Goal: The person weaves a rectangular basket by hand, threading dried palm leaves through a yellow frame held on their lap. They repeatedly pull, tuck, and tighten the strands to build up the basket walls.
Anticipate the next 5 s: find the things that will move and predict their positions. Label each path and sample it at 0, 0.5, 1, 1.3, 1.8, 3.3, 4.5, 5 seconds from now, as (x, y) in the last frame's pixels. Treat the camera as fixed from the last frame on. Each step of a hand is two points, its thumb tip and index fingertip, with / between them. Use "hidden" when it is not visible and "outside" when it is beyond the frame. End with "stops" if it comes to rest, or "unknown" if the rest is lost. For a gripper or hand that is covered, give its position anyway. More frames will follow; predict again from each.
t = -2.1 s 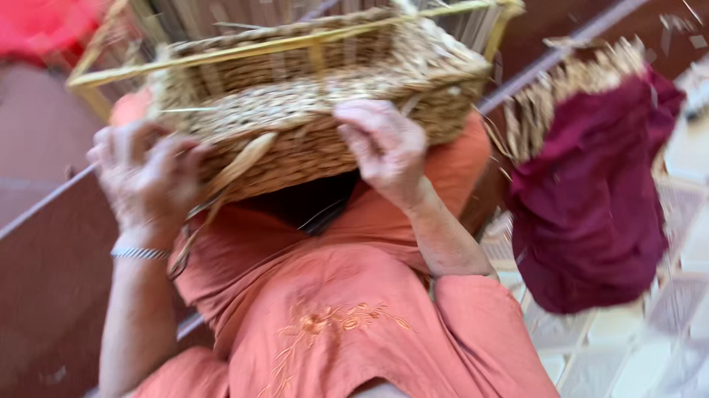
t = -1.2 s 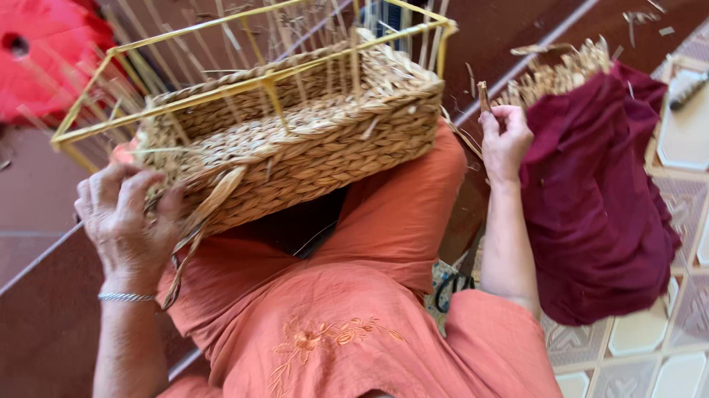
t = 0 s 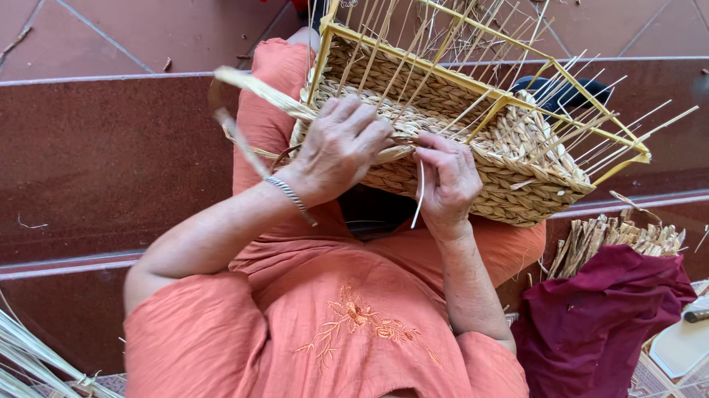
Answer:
woven rectangular basket with yellow frame: (454, 127) (453, 134) (450, 130) (447, 128) (448, 118) (441, 124) (439, 138) (439, 124)
dried palm leaf strand: (271, 96) (281, 118) (280, 130) (276, 104) (305, 100) hidden hidden hidden
left hand: (386, 139)/(388, 127) (388, 158)/(392, 139) (333, 156)/(335, 147) (357, 158)/(369, 143) (404, 112)/(403, 101) (331, 173)/(325, 147) (308, 102)/(315, 106) (318, 119)/(307, 87)
right hand: (418, 147)/(422, 150) (417, 129)/(428, 121) (403, 144)/(401, 128) (399, 125)/(405, 119) (412, 120)/(413, 111) (377, 104)/(374, 100) (373, 133)/(378, 116) (363, 121)/(364, 116)

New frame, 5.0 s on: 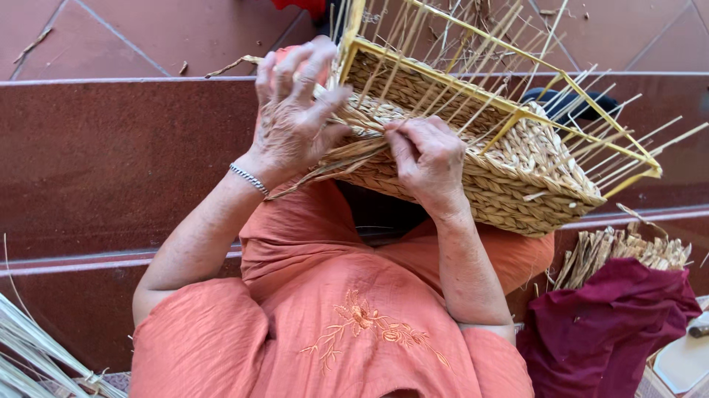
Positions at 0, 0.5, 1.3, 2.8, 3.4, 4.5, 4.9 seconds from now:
woven rectangular basket with yellow frame: (465, 138) (463, 134) (464, 128) (462, 127) (463, 121) (454, 125) (454, 127)
left hand: (347, 128)/(339, 97) (330, 127)/(314, 102) (367, 141)/(376, 120) (336, 165)/(320, 132) (357, 129)/(369, 109) (339, 113)/(337, 68) (330, 115)/(310, 95)
right hand: (391, 132)/(392, 127) (396, 111)/(413, 101) (391, 124)/(390, 113) (376, 107)/(370, 95) (375, 113)/(378, 106) (369, 103)/(371, 97) (372, 94)/(389, 79)

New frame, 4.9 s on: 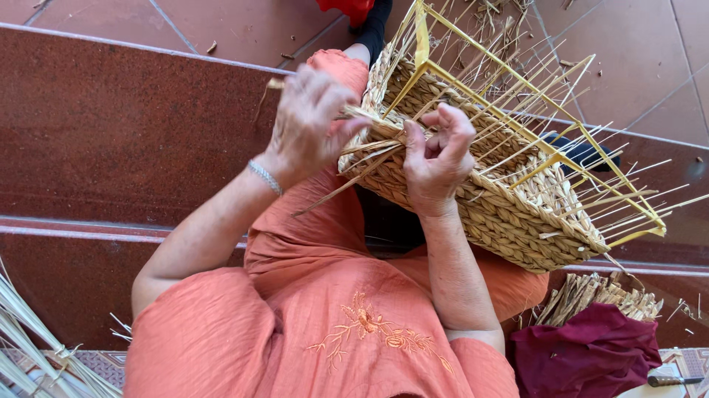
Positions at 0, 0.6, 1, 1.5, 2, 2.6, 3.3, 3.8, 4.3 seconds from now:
woven rectangular basket with yellow frame: (479, 164) (480, 162) (475, 159) (472, 161) (487, 179) (492, 206) (492, 206) (492, 206) (481, 173)
dried palm leaf strand: hidden hidden hidden hidden hidden (572, 314) (572, 294) (463, 259) (219, 122)
left hand: (370, 133)/(355, 110) (381, 129)/(389, 116) (386, 109)/(404, 97) (384, 96)/(398, 82) (365, 89)/(368, 96) (245, 51)/(256, 72) (286, 141)/(286, 134) (444, 222)/(455, 220) (177, 19)/(166, 20)
right hand: (411, 121)/(432, 111) (392, 126)/(395, 115) (405, 111)/(413, 103) (368, 129)/(385, 106) (638, 301)/(633, 297) (574, 308)/(580, 306) (573, 296)/(573, 297) (485, 269)/(489, 268) (480, 219)/(484, 213)

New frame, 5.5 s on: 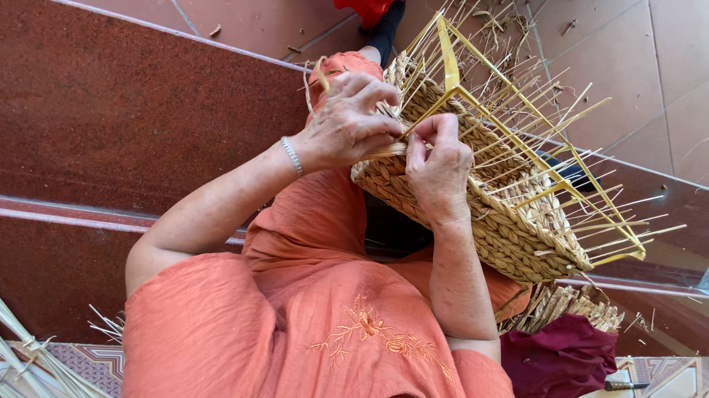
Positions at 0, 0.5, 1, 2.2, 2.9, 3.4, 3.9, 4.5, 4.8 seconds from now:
woven rectangular basket with yellow frame: (476, 182) (473, 179) (497, 176) (528, 273) (536, 286) (532, 276) (534, 277) (542, 287) (525, 267)
dried palm leaf strand: (327, 88) (261, 70) (388, 94) (424, 326) (405, 343) (413, 336) (416, 334) (419, 352) (396, 333)
left hand: (397, 148)/(393, 132) (382, 110)/(379, 107) (359, 92)/(361, 84) (423, 219)/(433, 186) (511, 332)/(534, 331) (573, 311)/(571, 301) (576, 319)/(573, 310) (540, 303)/(582, 313) (552, 319)/(575, 319)
right hand: (416, 132)/(425, 128) (410, 131)/(423, 129) (459, 104)/(478, 112) (575, 329)/(587, 322) (558, 320)/(568, 321) (565, 321)/(571, 316) (564, 322)/(572, 320) (560, 330)/(569, 330) (562, 314)/(558, 317)

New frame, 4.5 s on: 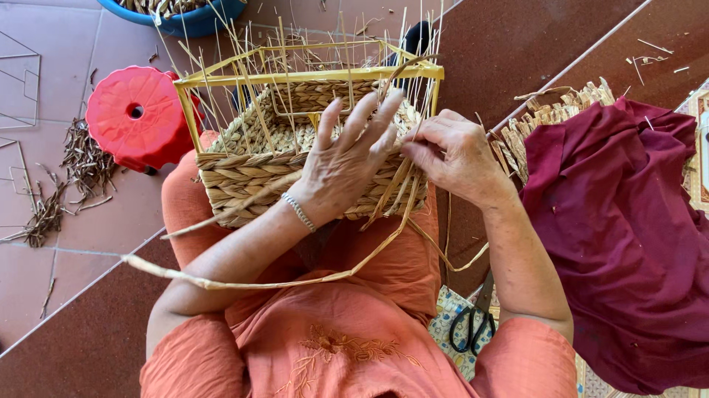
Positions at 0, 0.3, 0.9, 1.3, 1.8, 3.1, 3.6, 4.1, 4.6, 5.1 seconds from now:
dried palm leaf strand: (310, 283) (304, 288) (260, 300) (272, 236) (270, 184) (253, 188) (242, 192) (235, 216) (213, 236) (272, 230)
left hand: (379, 148)/(395, 118) (394, 147)/(406, 127) (376, 202)/(402, 180) (369, 182)/(376, 172) (387, 129)/(383, 100) (357, 188)/(357, 175) (348, 174)/(358, 150) (340, 144)/(355, 143) (317, 161)/(313, 131) (305, 163)/(303, 156)
right hand: (407, 147)/(409, 139) (414, 134)/(422, 139) (405, 126)/(404, 118) (410, 156)/(399, 137) (407, 140)/(404, 129) (382, 138)/(371, 128) (376, 135)/(374, 126) (373, 133)/(366, 120) (363, 146)/(362, 140) (424, 143)/(421, 138)

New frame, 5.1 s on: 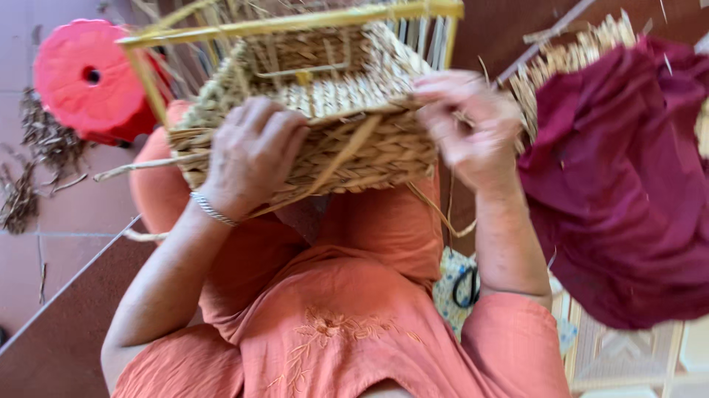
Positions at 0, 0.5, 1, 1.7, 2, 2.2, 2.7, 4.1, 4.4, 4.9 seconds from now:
woven rectangular basket with yellow frame: (305, 116) (318, 115) (315, 117) (326, 121) stops
dried palm leaf strand: (271, 208) (303, 200) (300, 202) (268, 224) stops
dried palm leaf strand: hidden (474, 129) (463, 132) (478, 182) (399, 259) (376, 257) (363, 229) (411, 180) (418, 184) (421, 186)
left hand: (301, 132)/(298, 124) (298, 142)/(297, 136) (299, 140)/(297, 136) (407, 228)/(412, 198) (402, 203)/(428, 193) (398, 212)/(416, 208) (362, 216)/(371, 215) (408, 180)/(418, 170) (411, 186)/(418, 176) (416, 185)/(428, 168)
right hand: (436, 101)/(433, 95) (462, 132)/(479, 123) (458, 126)/(468, 122) (477, 201)/(479, 198) (405, 276)/(408, 275) (393, 285)/(393, 282) (474, 177)/(475, 179) (416, 185)/(423, 189) (439, 180)/(446, 167) (422, 189)/(437, 156)

